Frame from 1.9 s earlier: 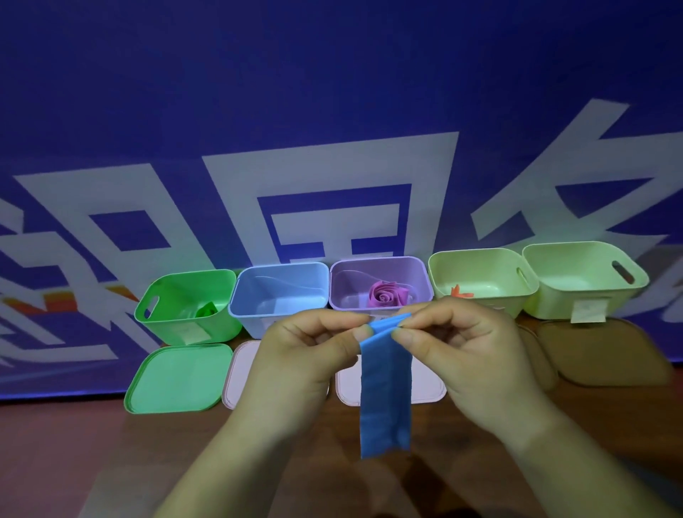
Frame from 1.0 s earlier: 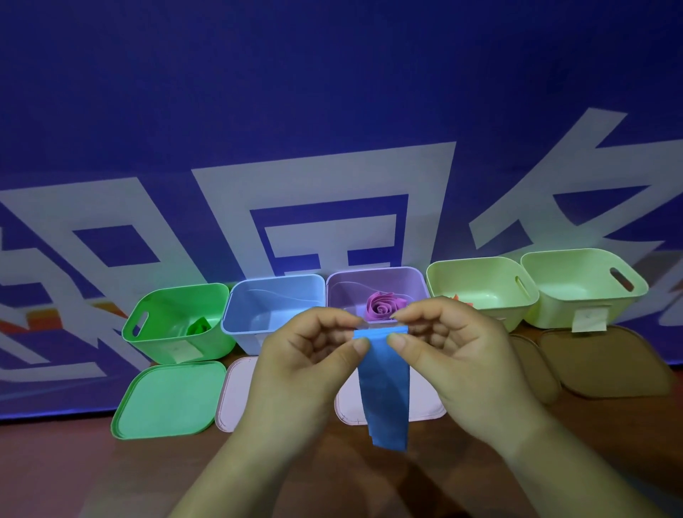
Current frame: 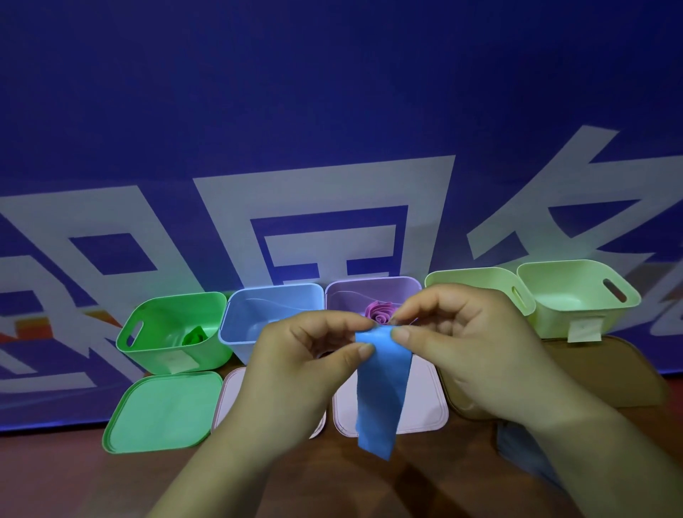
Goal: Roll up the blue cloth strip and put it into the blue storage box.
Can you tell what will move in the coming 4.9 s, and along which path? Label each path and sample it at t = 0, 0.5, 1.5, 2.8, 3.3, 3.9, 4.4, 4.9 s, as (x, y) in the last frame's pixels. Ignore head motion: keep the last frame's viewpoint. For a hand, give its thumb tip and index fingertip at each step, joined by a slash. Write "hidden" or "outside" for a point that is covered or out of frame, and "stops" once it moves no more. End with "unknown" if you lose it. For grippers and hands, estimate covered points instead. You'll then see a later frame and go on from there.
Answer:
blue cloth strip: (382, 387) (397, 399) (509, 424) (483, 411) (494, 492) (521, 497) (510, 448) (499, 410)
left hand: (368, 347)/(377, 320) (375, 350)/(385, 328) (480, 354)/(474, 340) (474, 375)/(478, 343) (479, 408)/(469, 366) (502, 428)/(498, 387) (500, 403)/(498, 360) (491, 353)/(476, 324)
right hand: (394, 332)/(392, 318) (403, 350)/(396, 335) (513, 350)/(501, 337) (499, 360)/(481, 347) (504, 433)/(492, 371) (528, 438)/(521, 394) (503, 391)/(511, 354) (486, 340)/(496, 308)

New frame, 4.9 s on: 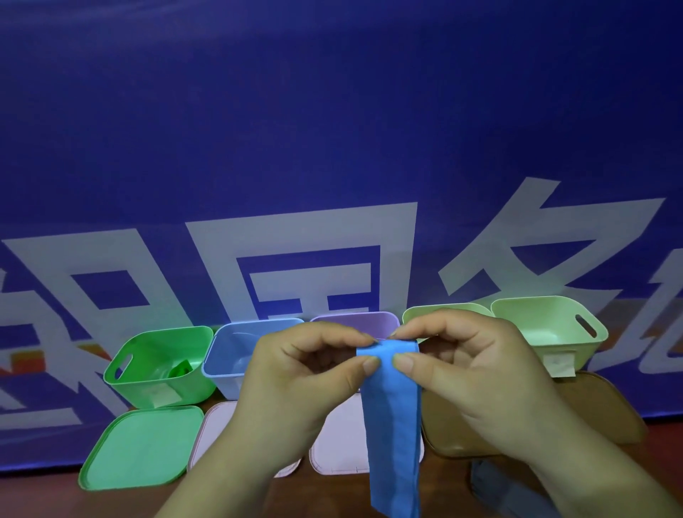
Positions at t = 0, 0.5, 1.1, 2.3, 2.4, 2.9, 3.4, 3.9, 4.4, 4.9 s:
blue cloth strip: (392, 419) (377, 411) (377, 420) (372, 403) (377, 418) (375, 415) (378, 445) (385, 431) (386, 410) (373, 404)
left hand: (389, 371)/(376, 346) (365, 368)/(372, 349) (372, 384)/(371, 355) (370, 366)/(360, 330) (358, 362)/(361, 332) (365, 386)/(364, 343) (375, 396)/(372, 352) (376, 379)/(372, 341) (382, 377)/(383, 331) (380, 364)/(371, 316)
right hand: (391, 361)/(394, 333) (393, 380)/(386, 340) (386, 390)/(385, 351) (383, 365)/(375, 320) (383, 368)/(376, 327) (388, 383)/(383, 346) (392, 382)/(388, 348) (395, 388)/(392, 341) (412, 376)/(405, 336) (407, 365)/(392, 331)

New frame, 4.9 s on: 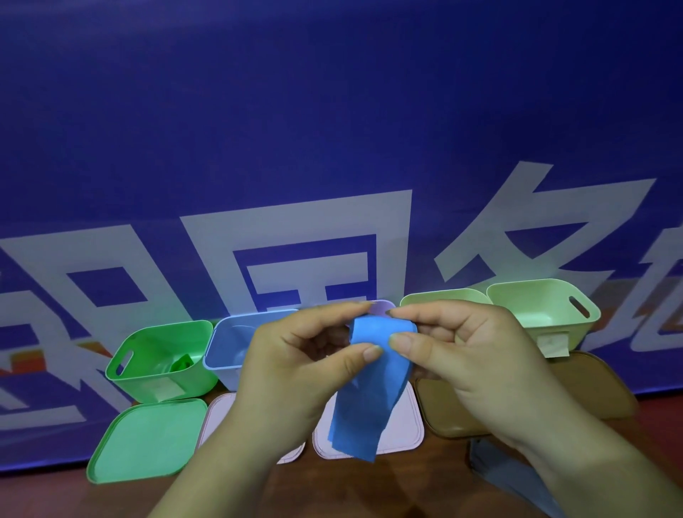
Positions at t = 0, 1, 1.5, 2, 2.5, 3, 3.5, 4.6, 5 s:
blue cloth strip: (374, 385) (384, 377) (391, 376) (392, 381) (394, 372) (395, 366) (395, 374) (384, 405) (391, 412)
left hand: (380, 346)/(369, 300) (378, 342)/(378, 300) (382, 346)/(380, 299) (384, 340)/(385, 295) (377, 329)/(381, 300) (391, 337)/(382, 292) (384, 344)/(383, 304) (395, 356)/(387, 314) (391, 377)/(387, 319)
right hand: (405, 346)/(390, 314) (401, 350)/(399, 300) (412, 344)/(402, 301) (402, 333)/(403, 299) (408, 335)/(399, 292) (404, 337)/(402, 295) (417, 336)/(402, 303) (399, 366)/(397, 317) (423, 376)/(412, 333)

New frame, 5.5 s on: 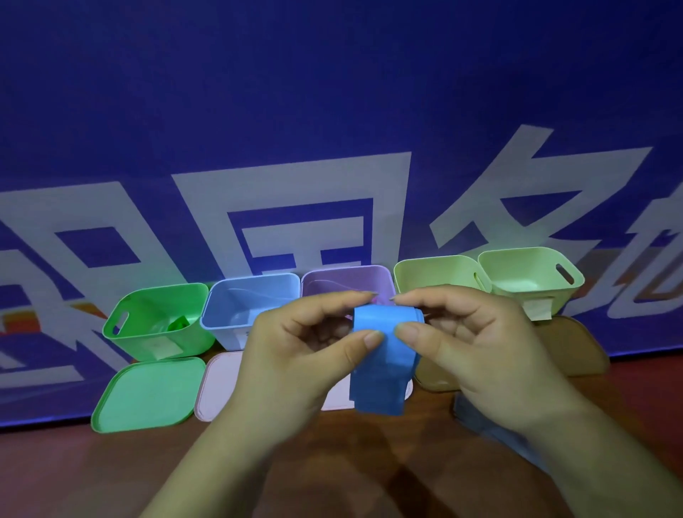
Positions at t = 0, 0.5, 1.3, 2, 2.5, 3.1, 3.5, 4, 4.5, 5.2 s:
blue cloth strip: (384, 358) (374, 330) (373, 293) (380, 322) (377, 321) (384, 319) (382, 314) (378, 310) (381, 310) (383, 315)
left hand: (383, 336)/(375, 290) (363, 312)/(363, 279) (363, 275)/(360, 239) (369, 300)/(363, 262) (372, 294)/(364, 267) (373, 306)/(366, 257) (374, 303)/(365, 260) (366, 296)/(360, 262) (368, 300)/(364, 260) (369, 303)/(362, 266)
right hand: (404, 332)/(395, 295) (384, 318)/(382, 270) (382, 275)/(379, 240) (392, 295)/(388, 259) (388, 306)/(384, 257) (390, 296)/(389, 260) (395, 294)/(388, 257) (388, 308)/(386, 254) (391, 308)/(388, 258) (395, 304)/(389, 256)

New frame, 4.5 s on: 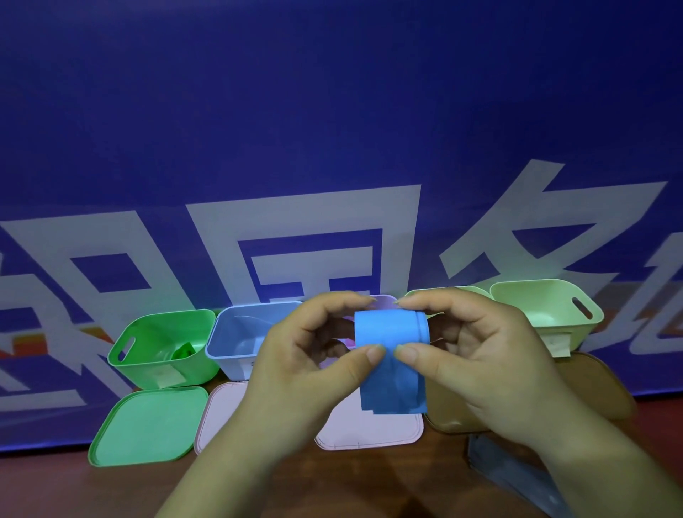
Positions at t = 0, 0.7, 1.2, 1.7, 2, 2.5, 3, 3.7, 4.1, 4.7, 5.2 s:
blue cloth strip: (392, 359) (394, 365) (396, 366) (398, 358) (394, 355) (388, 348) (391, 345) (394, 355) (396, 358) (398, 370) (401, 386)
left hand: (378, 348)/(374, 305) (379, 352)/(372, 310) (381, 351)/(378, 313) (384, 356)/(376, 305) (380, 351)/(374, 309) (373, 342)/(368, 305) (378, 356)/(370, 305) (379, 352)/(372, 311) (386, 379)/(382, 322) (386, 379)/(382, 333) (397, 409)/(388, 357)
right hand: (403, 357)/(399, 304) (407, 354)/(401, 301) (409, 356)/(403, 309) (408, 347)/(405, 301) (406, 341)/(401, 300) (400, 347)/(398, 295) (409, 342)/(400, 298) (410, 358)/(406, 306) (409, 352)/(408, 313) (417, 385)/(408, 327) (420, 389)/(409, 350)

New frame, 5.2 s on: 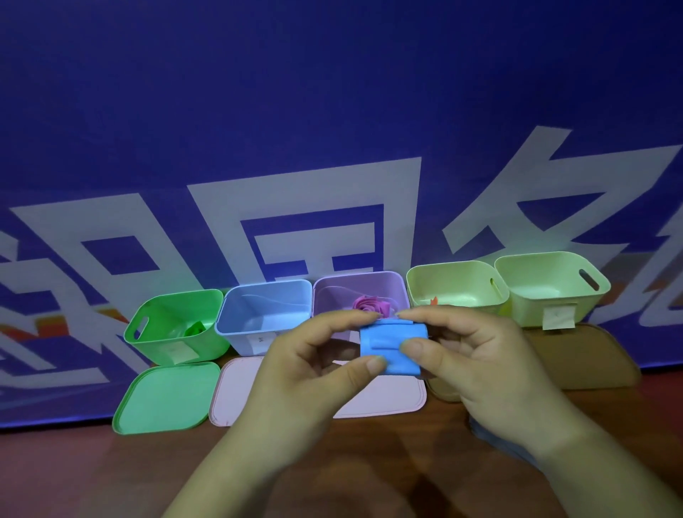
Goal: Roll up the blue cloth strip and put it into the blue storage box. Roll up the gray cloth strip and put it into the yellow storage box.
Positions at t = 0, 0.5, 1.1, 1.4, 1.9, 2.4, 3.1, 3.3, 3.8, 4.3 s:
blue cloth strip: (392, 346) (339, 370) (229, 318) (260, 308) (278, 325) stops
gray cloth strip: (506, 444) (506, 444) (506, 444) (506, 444) (506, 444) (506, 444) (506, 444) (506, 444) (555, 480) (545, 481)
left hand: (386, 366)/(379, 319) (335, 382)/(323, 356) (228, 323)/(230, 309) (257, 308)/(263, 307) (273, 330)/(279, 325) (268, 314)/(269, 299) (326, 405)/(328, 368) (391, 428)/(390, 387) (496, 442)/(482, 411) (474, 428)/(462, 412)
right hand: (410, 349)/(400, 313) (351, 381)/(344, 344) (253, 332)/(257, 313) (282, 321)/(298, 301) (287, 326)/(303, 314) (284, 324)/(298, 308) (378, 407)/(396, 379) (447, 438)/(465, 407) (526, 452)/(526, 423) (497, 426)/(482, 408)

